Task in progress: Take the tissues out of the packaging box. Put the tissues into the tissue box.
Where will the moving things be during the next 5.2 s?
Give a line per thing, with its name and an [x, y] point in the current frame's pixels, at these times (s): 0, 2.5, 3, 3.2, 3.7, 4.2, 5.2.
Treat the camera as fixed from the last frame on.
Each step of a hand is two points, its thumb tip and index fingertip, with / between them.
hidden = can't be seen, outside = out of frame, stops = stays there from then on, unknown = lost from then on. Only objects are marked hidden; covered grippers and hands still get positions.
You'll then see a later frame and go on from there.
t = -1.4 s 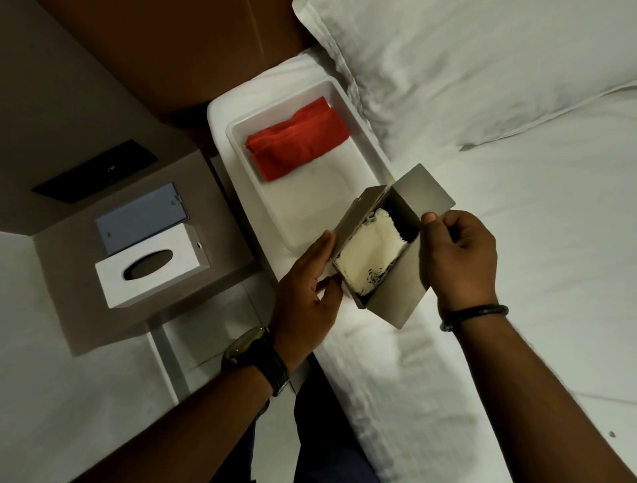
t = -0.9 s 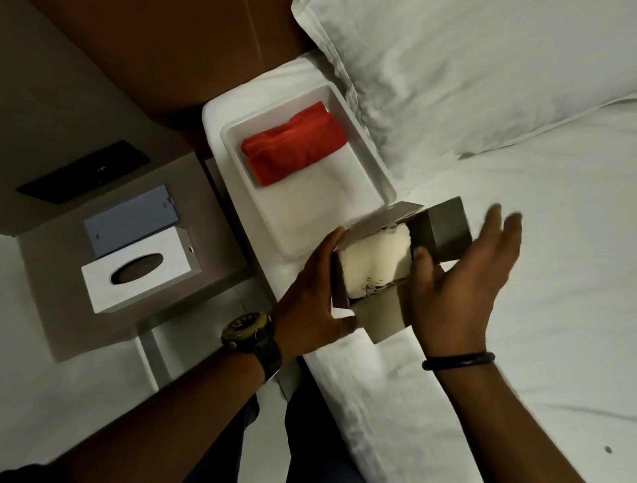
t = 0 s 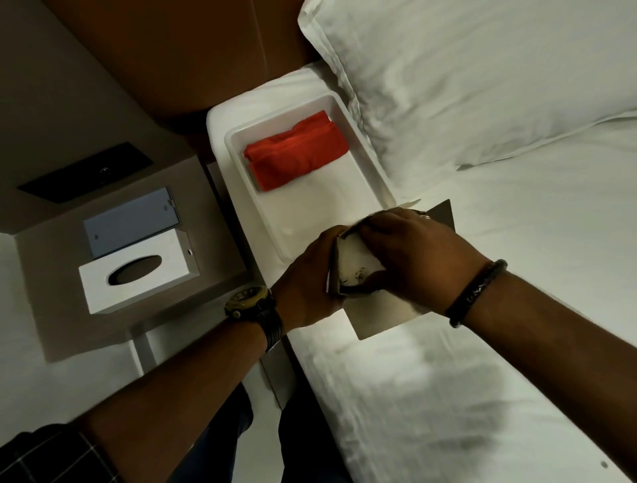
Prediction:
blue and red Premier packaging box: [383, 284] [426, 323] [394, 318] [394, 318] hidden hidden hidden
stack of white tissues: [358, 261] [397, 107] [278, 205] [185, 203] outside [37, 213] [94, 210]
left hand: [361, 288]/[354, 227] [403, 328]/[394, 285] [348, 317]/[317, 298] [229, 266]/[245, 278] outside [38, 235]/[52, 230] [92, 227]/[95, 224]
right hand: [358, 264]/[353, 230] [491, 3]/[492, 49] [351, 178]/[354, 191] [275, 166]/[295, 181] [107, 167]/[87, 173] [117, 203]/[118, 208] [142, 200]/[157, 212]

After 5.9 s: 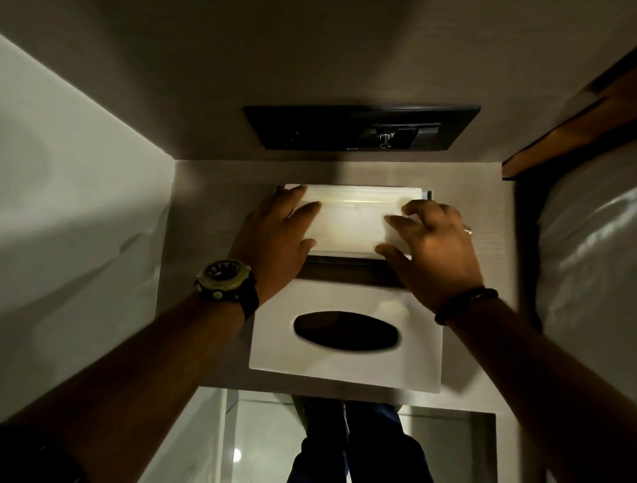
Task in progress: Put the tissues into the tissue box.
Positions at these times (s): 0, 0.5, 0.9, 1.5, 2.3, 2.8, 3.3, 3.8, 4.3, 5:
white tissue box cover with oval slot: [346, 332] [346, 332] [346, 332] [346, 332] [346, 332] [346, 329] [368, 300] [357, 213] [350, 216] [350, 220]
left hand: [310, 235]/[312, 199] [295, 182]/[300, 181] [296, 164]/[301, 161] [299, 240]/[296, 236] [331, 252]/[330, 209] [255, 307]/[272, 313] [253, 297]/[261, 285] [271, 207]/[277, 216] [270, 210]/[272, 212] [274, 215]/[278, 221]
right hand: [385, 249]/[396, 220] [382, 227]/[399, 197] [374, 224]/[392, 186] [401, 248]/[397, 229] [360, 258]/[364, 214] [441, 334]/[425, 321] [485, 321]/[471, 305] [437, 217]/[436, 219] [424, 226]/[435, 214] [415, 237]/[425, 230]

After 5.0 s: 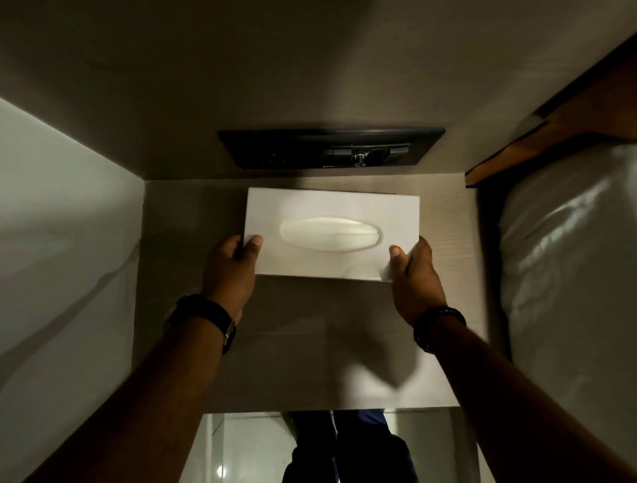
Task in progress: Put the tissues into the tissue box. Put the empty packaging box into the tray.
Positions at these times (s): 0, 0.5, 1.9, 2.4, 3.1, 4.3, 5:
white tissue box cover with oval slot: [331, 234] [321, 245] stops
left hand: [256, 233]/[260, 239] [301, 258]/[264, 226] unknown
right hand: [395, 248]/[403, 239] [550, 303]/[540, 287] unknown

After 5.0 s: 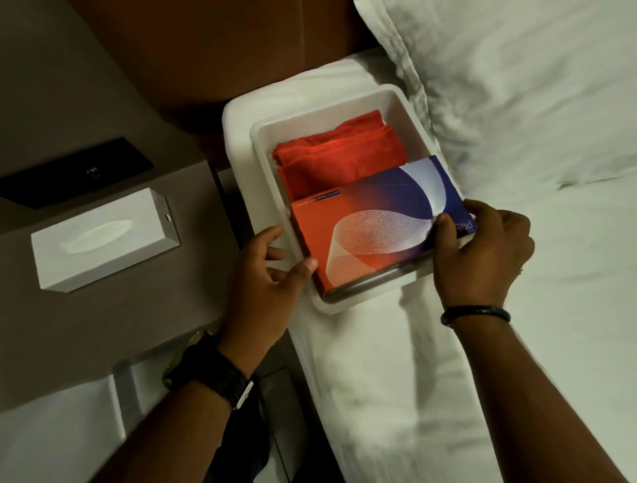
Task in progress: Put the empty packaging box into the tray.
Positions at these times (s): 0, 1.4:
left hand: [312, 258]/[282, 223] [75, 268]/[47, 232]
right hand: [444, 216]/[466, 203] [96, 242]/[107, 234]

